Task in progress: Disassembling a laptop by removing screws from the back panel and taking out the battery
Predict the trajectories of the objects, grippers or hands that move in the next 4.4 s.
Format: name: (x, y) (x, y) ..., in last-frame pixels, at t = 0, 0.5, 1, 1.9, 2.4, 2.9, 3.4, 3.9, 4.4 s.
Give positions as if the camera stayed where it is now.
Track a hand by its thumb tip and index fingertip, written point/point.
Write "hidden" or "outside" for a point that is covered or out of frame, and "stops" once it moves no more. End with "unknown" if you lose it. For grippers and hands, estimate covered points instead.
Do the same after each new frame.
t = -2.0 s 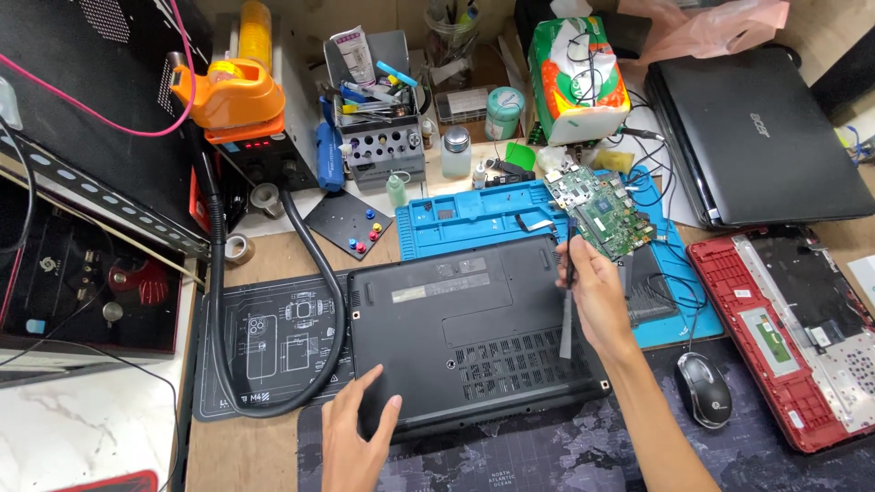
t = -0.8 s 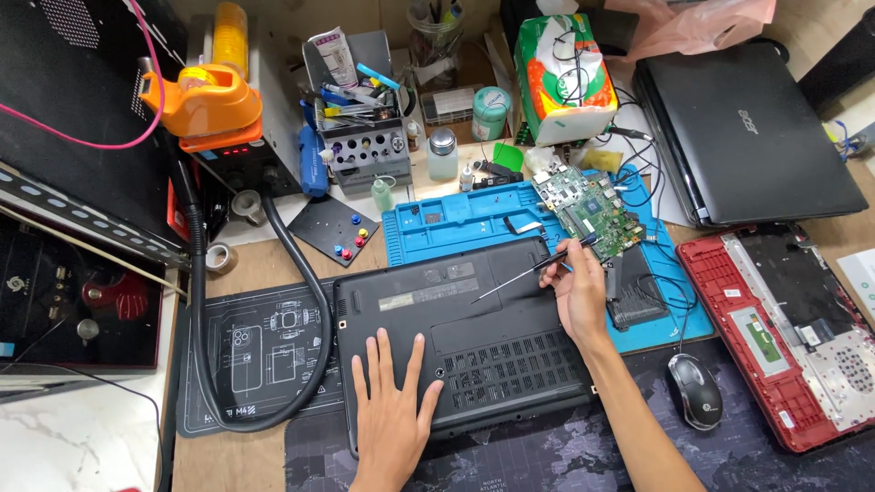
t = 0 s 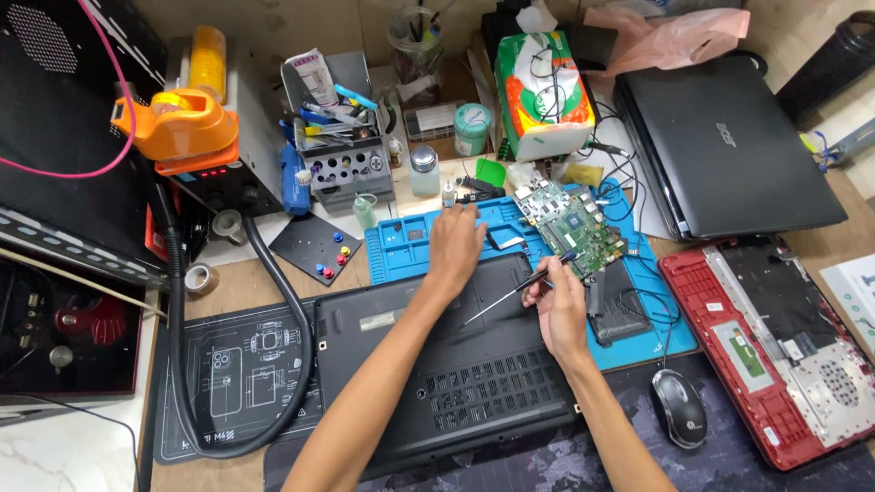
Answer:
long thin screwdriver with dark handle: (521, 287) (519, 287) (522, 285) (510, 273) (511, 274) (511, 272) (511, 272) (528, 260) (579, 235)
left hand: (484, 225)/(478, 219) (479, 217)/(471, 207) (461, 234)/(460, 234) (429, 277)/(435, 289) (430, 279)/(434, 292) (429, 280)/(434, 292) (426, 278)/(433, 290) (452, 290)/(427, 262) (484, 317)/(474, 280)
right hand: (555, 260)/(538, 270) (554, 261)/(537, 270) (558, 262)/(541, 269) (560, 265)/(543, 266) (558, 265)/(542, 266) (558, 265)/(540, 266) (550, 266)/(540, 266) (557, 253)/(591, 234) (598, 223)/(630, 200)

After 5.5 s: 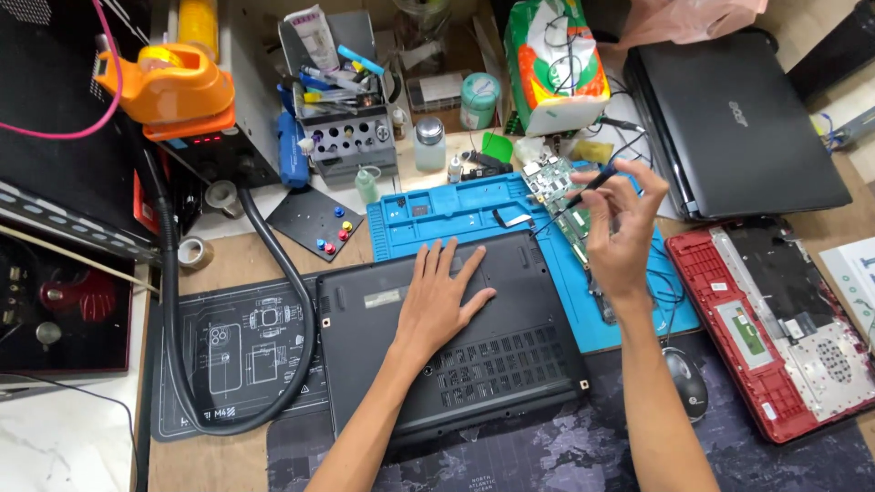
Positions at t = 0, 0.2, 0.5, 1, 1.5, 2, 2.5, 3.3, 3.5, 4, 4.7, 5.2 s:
long thin screwdriver with dark handle: (574, 201) (574, 198) (591, 187) (582, 193) (573, 198) (568, 204) (570, 204) (567, 204) (565, 206) (563, 205) (564, 204) (590, 199)
right hand: (590, 188)/(617, 163) (587, 182)/(619, 159) (608, 175)/(646, 150) (595, 179)/(622, 154) (579, 187)/(603, 159) (572, 189)/(604, 169) (584, 185)/(601, 170) (581, 182)/(595, 170) (573, 187)/(600, 174) (575, 181)/(596, 172) (569, 185)/(594, 172) (593, 193)/(636, 170)

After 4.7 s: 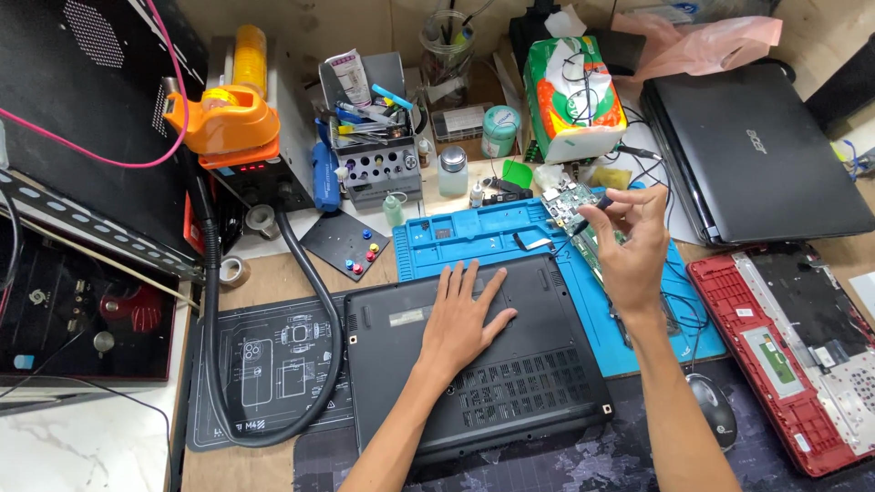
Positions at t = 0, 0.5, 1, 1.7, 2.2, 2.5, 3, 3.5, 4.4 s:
long thin screwdriver with dark handle: (584, 224) (609, 220) (562, 320) (554, 317) (551, 317) (552, 312) (512, 295) stops
left hand: (515, 311)/(505, 272) (515, 311)/(505, 272) (488, 289)/(491, 271) (511, 211)/(518, 202) (510, 208)/(517, 202) (484, 264)/(479, 268) (436, 323)/(442, 323) (437, 323)/(452, 319) (442, 323)/(456, 320)
right hand: (589, 206)/(613, 194) (612, 214)/(654, 192) (558, 279)/(562, 254) (549, 280)/(551, 260) (551, 278)/(555, 259) (565, 274)/(560, 261) (557, 285)/(560, 279) stops

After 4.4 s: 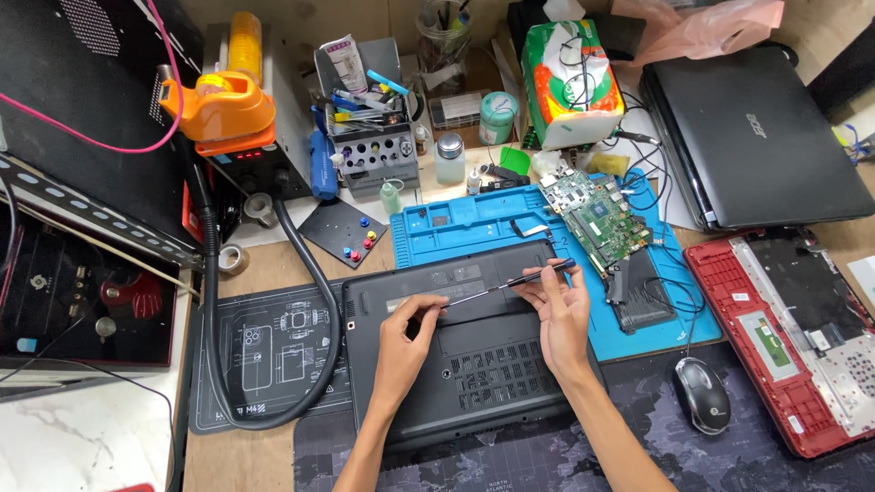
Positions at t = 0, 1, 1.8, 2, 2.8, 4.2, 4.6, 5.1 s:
long thin screwdriver with dark handle: (509, 284) (639, 253) (603, 252) (603, 258) (541, 229) (471, 225) stops
left hand: (436, 309)/(450, 306) (489, 338)/(479, 297) stops
right hand: (548, 272)/(551, 265) (653, 247)/(696, 228) (614, 242)/(634, 228) (603, 245)/(646, 233) (547, 224)/(576, 198) (473, 207)/(477, 191) (473, 207)/(489, 194) (465, 213)/(480, 194)

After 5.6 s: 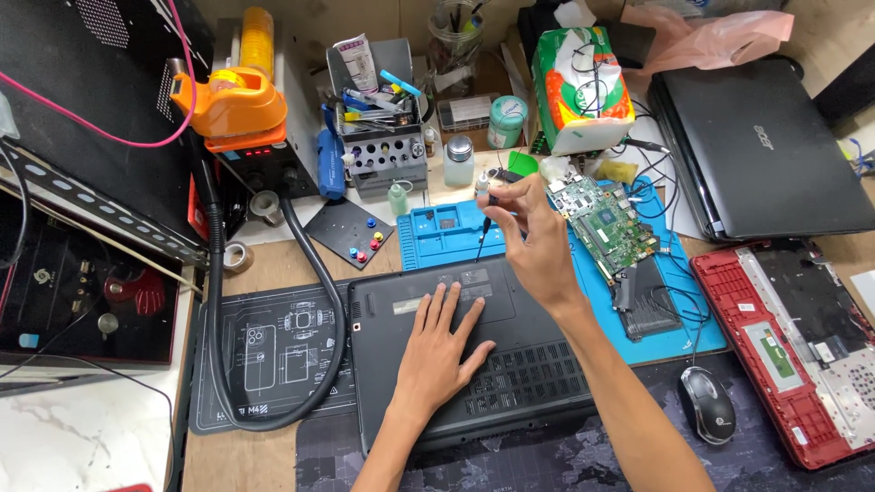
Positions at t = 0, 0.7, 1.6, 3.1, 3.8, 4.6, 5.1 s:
black upside-down laptop: (480, 354) (480, 354) (480, 354) (482, 350) (500, 364) (492, 363) (473, 365)
long thin screwdriver with dark handle: (485, 228) (485, 231) (488, 230) (628, 333) (643, 344) (637, 345) (610, 315)
left hand: (492, 344)/(482, 299) (492, 344)/(482, 299) (485, 337)/(474, 302) (350, 317)/(346, 291) (357, 364)/(344, 315) (285, 351)/(344, 298) (347, 333)/(337, 306)
right hand: (489, 208)/(494, 197) (484, 214)/(497, 207) (480, 229)/(497, 198) (629, 338)/(609, 356) (644, 351)/(621, 361) (647, 334)/(623, 352) (602, 319)/(587, 296)

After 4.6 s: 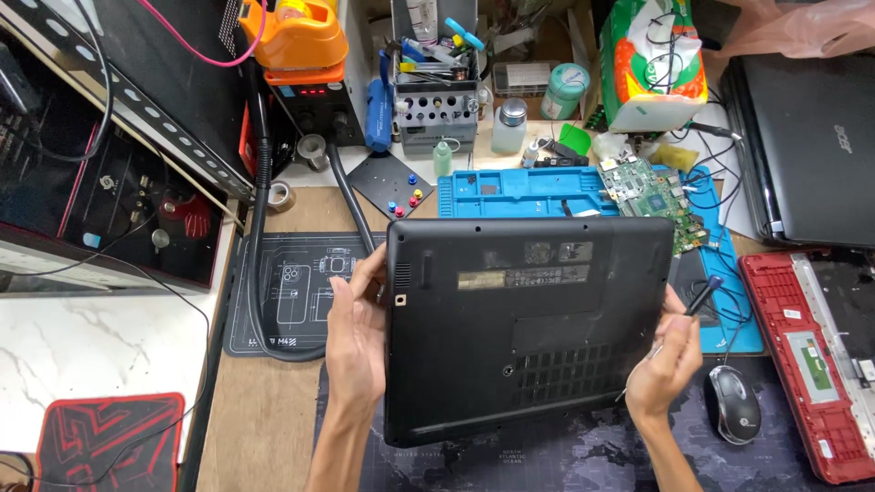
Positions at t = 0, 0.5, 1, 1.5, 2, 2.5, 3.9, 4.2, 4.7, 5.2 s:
black upside-down laptop: (522, 328) (500, 331) (509, 327) (515, 324) stops
long thin screwdriver with dark handle: (673, 332) (647, 300) (621, 313) (620, 248) (723, 197) (747, 200) (729, 197) (711, 197) (635, 203) (544, 245)
left hand: (333, 279)/(391, 240) (383, 280)/(374, 254) (421, 280)/(400, 249) (450, 272)/(429, 240) (577, 205)/(587, 189) (571, 198)/(587, 183) (548, 175)/(563, 171) (551, 177)/(559, 176) (479, 230)/(485, 229) (461, 264)/(460, 264)
right hand: (686, 322)/(655, 338) (640, 302)/(625, 279) (629, 292)/(609, 315) (640, 230)/(608, 242) (762, 192)/(743, 189) (787, 198)/(768, 193) (767, 191)/(751, 187) (743, 189)/(724, 189) (653, 195)/(645, 190) (570, 241)/(574, 231)

